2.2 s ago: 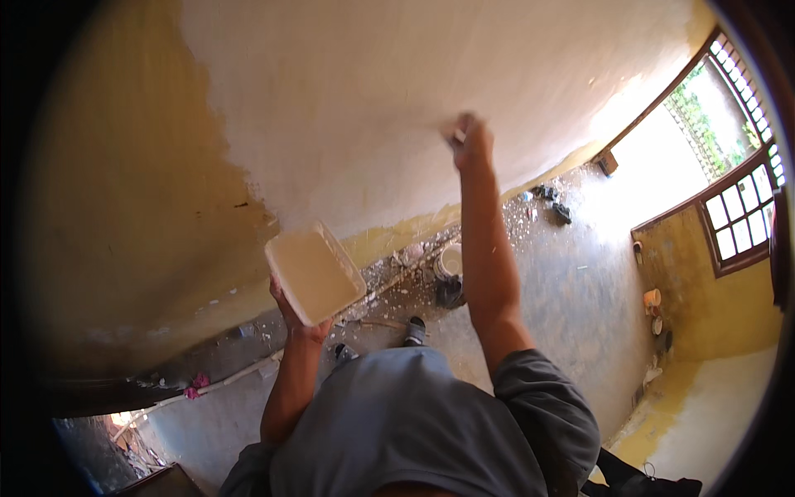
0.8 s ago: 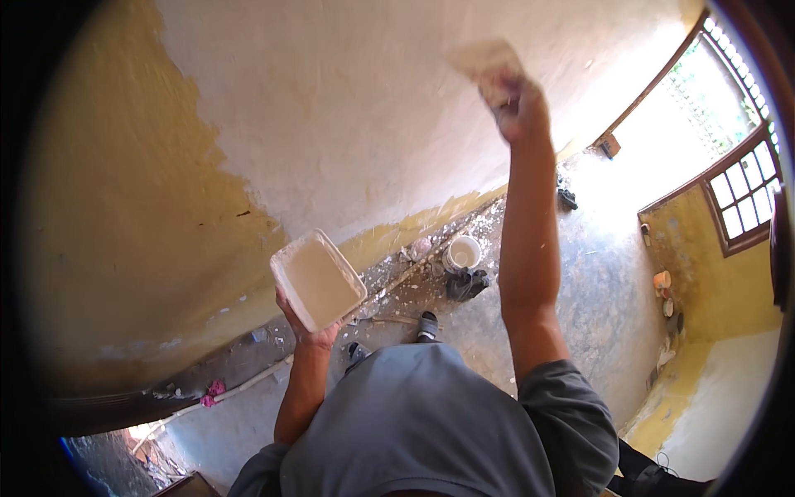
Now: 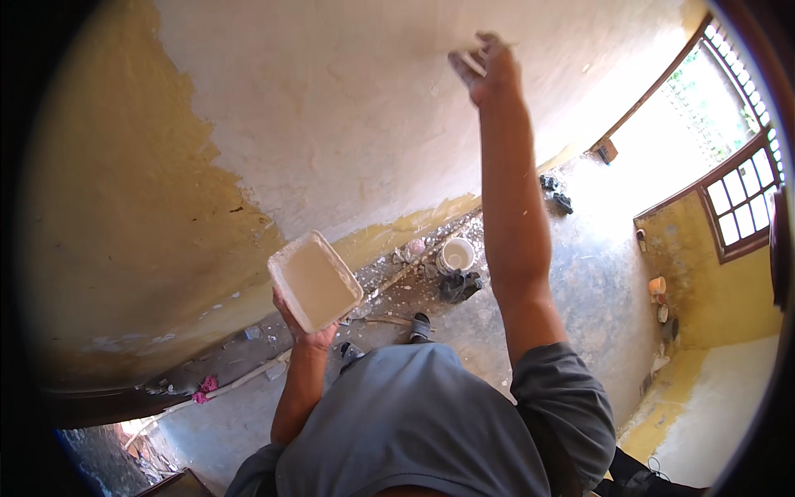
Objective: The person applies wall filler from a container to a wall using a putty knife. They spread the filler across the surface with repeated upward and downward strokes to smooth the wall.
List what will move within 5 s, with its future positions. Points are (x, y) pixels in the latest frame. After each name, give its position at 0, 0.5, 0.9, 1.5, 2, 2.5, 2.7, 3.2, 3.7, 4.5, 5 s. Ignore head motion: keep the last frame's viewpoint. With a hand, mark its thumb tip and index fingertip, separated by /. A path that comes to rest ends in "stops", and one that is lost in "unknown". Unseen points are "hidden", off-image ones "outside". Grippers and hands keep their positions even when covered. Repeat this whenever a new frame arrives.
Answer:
wide red putty knife: (476, 58) (435, 101) (457, 123) (388, 115) (460, 94) (385, 114) (427, 99) (462, 67) (406, 112) (387, 120) (440, 181)
right hand: (484, 36)/(477, 39) (424, 126)/(431, 105) (466, 125)/(467, 122) (386, 134)/(389, 117) (463, 104)/(473, 98) (399, 129)/(389, 120) (425, 119)/(409, 103) (463, 78)/(472, 70) (403, 135)/(397, 124) (383, 155)/(376, 138) (440, 190)/(443, 177)

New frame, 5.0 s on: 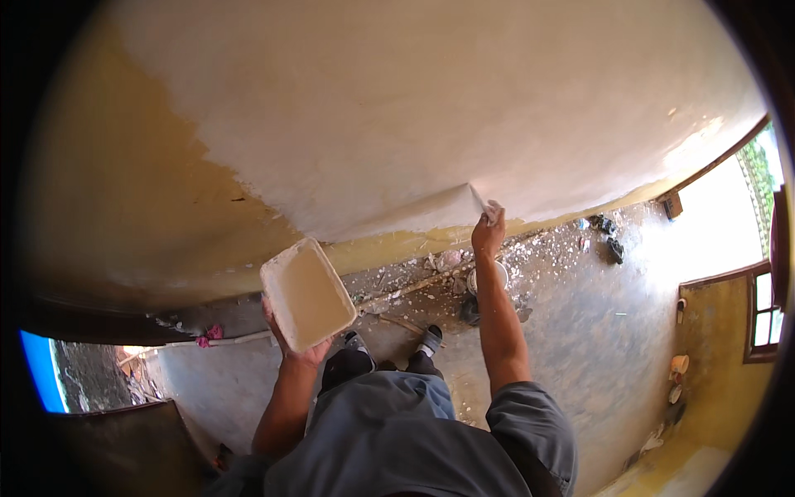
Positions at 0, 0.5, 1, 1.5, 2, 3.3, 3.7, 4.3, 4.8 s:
square white filler container: (307, 294) (306, 291) (298, 287) (297, 292) (306, 293) (321, 301) (328, 295) stops
wide red putty knife: (482, 203) (447, 160) (466, 162) (458, 194) (426, 176) (513, 145) (489, 195) (431, 116) (412, 143)
left hand: (264, 298)/(298, 272) (260, 293)/(295, 267) (256, 285)/(290, 264) (256, 294)/(288, 271) (262, 298)/(290, 271) (280, 303)/(314, 278) (283, 295)/(316, 271) (287, 296)/(321, 277) (290, 297)/(321, 273)
right hand: (480, 212)/(486, 199) (433, 174)/(450, 162) (440, 172)/(466, 163) (461, 186)/(470, 185) (416, 176)/(419, 155) (487, 155)/(515, 132) (504, 194)/(504, 184) (428, 150)/(428, 123) (392, 174)/(385, 156)

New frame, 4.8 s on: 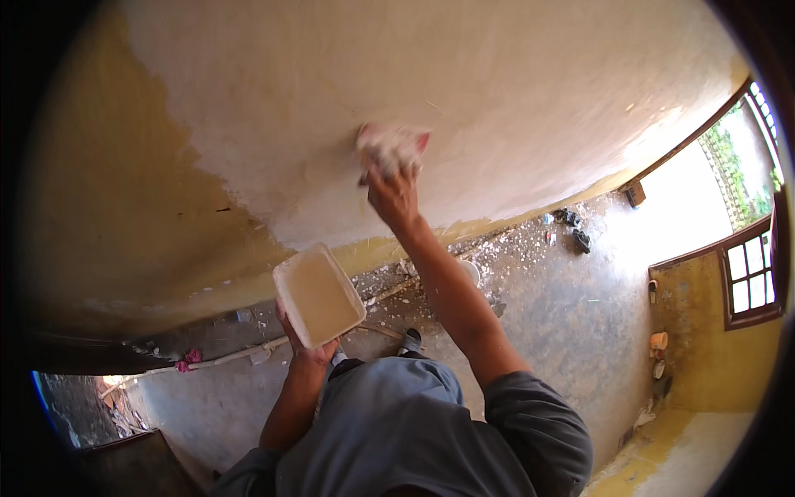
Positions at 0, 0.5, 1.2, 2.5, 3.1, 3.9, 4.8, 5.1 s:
square white filler container: (318, 296) (315, 300) (314, 299) (307, 303) (301, 306) (304, 307) (342, 286) (368, 286)
wide red putty knife: (393, 145) (462, 131) (483, 180) (392, 217) (374, 157) (468, 205) (347, 257) (359, 252)
left hand: (279, 302)/(307, 277) (273, 306)/(302, 282) (273, 306)/(300, 282) (264, 308)/(291, 284) (263, 313)/(289, 289) (263, 312)/(289, 286) (305, 276)/(337, 252) (325, 268)/(359, 248)
right hand: (374, 176)/(368, 159) (460, 132)/(468, 132) (487, 192)/(488, 190) (387, 229)/(394, 220) (366, 178)/(379, 169) (472, 194)/(469, 189) (354, 264)/(365, 227) (363, 265)/(373, 222)

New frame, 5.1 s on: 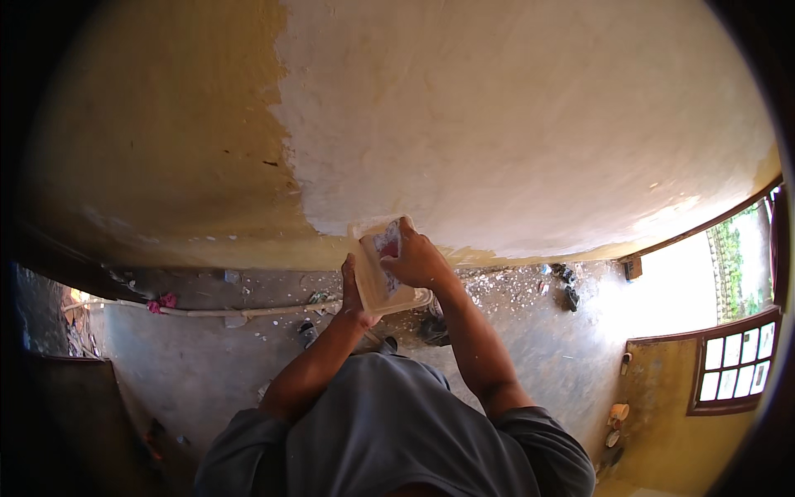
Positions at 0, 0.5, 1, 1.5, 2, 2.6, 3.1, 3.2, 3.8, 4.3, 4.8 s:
square white filler container: (383, 283) (387, 262) (329, 237) (310, 243) (293, 248) (289, 252) (291, 250) (289, 250) (288, 250) (282, 254) (282, 258)
wide red putty knife: (385, 248) (431, 235) (464, 145) (467, 129) (470, 111) (484, 106) (494, 102) (510, 61) (534, 46) (540, 116) (476, 37)
left hand: (347, 253)/(383, 245) (350, 242)/(389, 230) (279, 227)/(319, 207) unknown
right hand: (387, 261)/(405, 224) (440, 235)/(439, 222) (486, 157)/(481, 150) outside (490, 113)/(481, 110) unknown

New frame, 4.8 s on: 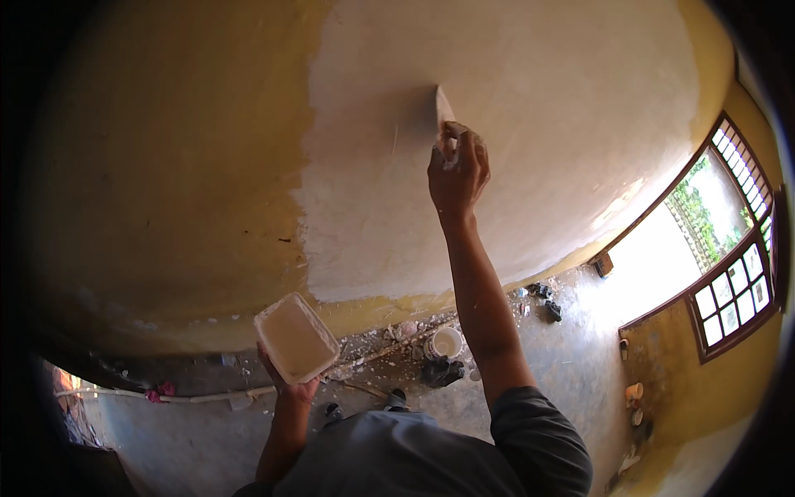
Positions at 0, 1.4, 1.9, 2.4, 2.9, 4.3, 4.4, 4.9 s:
square white filler container: (296, 338) (295, 345) (294, 347) (291, 353) (291, 349) (297, 354) (295, 355) (283, 356)
wide red putty knife: (443, 118) (495, 175) (446, 142) (398, 246) (376, 260) (408, 248) (395, 262) (377, 256)
left hand: (260, 342)/(285, 322) (259, 352)/(282, 329) (256, 354)/(280, 329) (253, 364)/(279, 338) (252, 356)/(277, 332) (260, 358)/(287, 335) (259, 359)/(286, 338) (246, 364)/(273, 342)
right hand: (444, 137)/(449, 126) (495, 193)/(506, 181) (441, 162)/(448, 150) (397, 262)/(393, 246) (375, 273)/(361, 260) (402, 269)/(398, 250) (389, 284)/(396, 264) (357, 271)/(369, 249)

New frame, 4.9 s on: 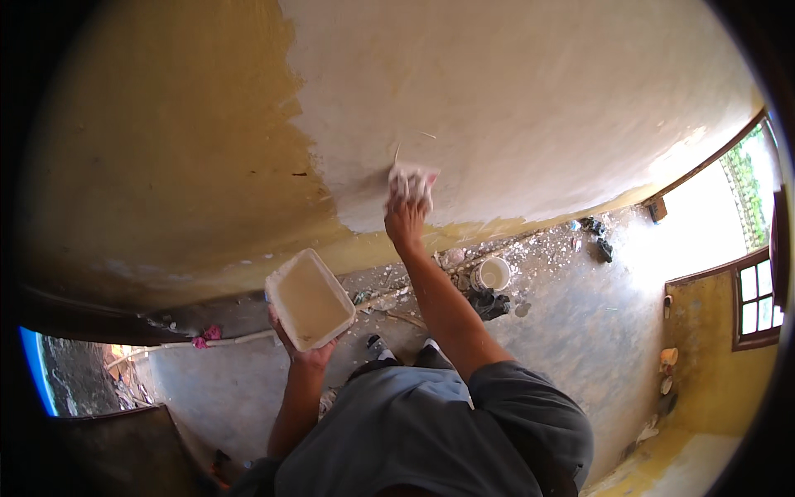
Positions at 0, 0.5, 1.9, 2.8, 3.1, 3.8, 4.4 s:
square white filler container: (309, 299) (305, 306) (313, 307) (312, 310) (311, 308) (305, 316) (306, 314)
wide red putty knife: (414, 181) (444, 148) (477, 176) (496, 199) (453, 172) (436, 195) (443, 221)
left hand: (270, 311)/(299, 284) (265, 314)/(294, 287) (274, 316)/(302, 289) (271, 317)/(301, 290) (270, 316)/(303, 289) (267, 327)/(293, 299) (267, 324)/(294, 297)
right hand: (392, 200)/(403, 175) (435, 153)/(451, 144) (479, 176)/(492, 170) (489, 203)/(492, 193) (445, 185)/(453, 177) (422, 208)/(433, 201) (444, 224)/(442, 225)

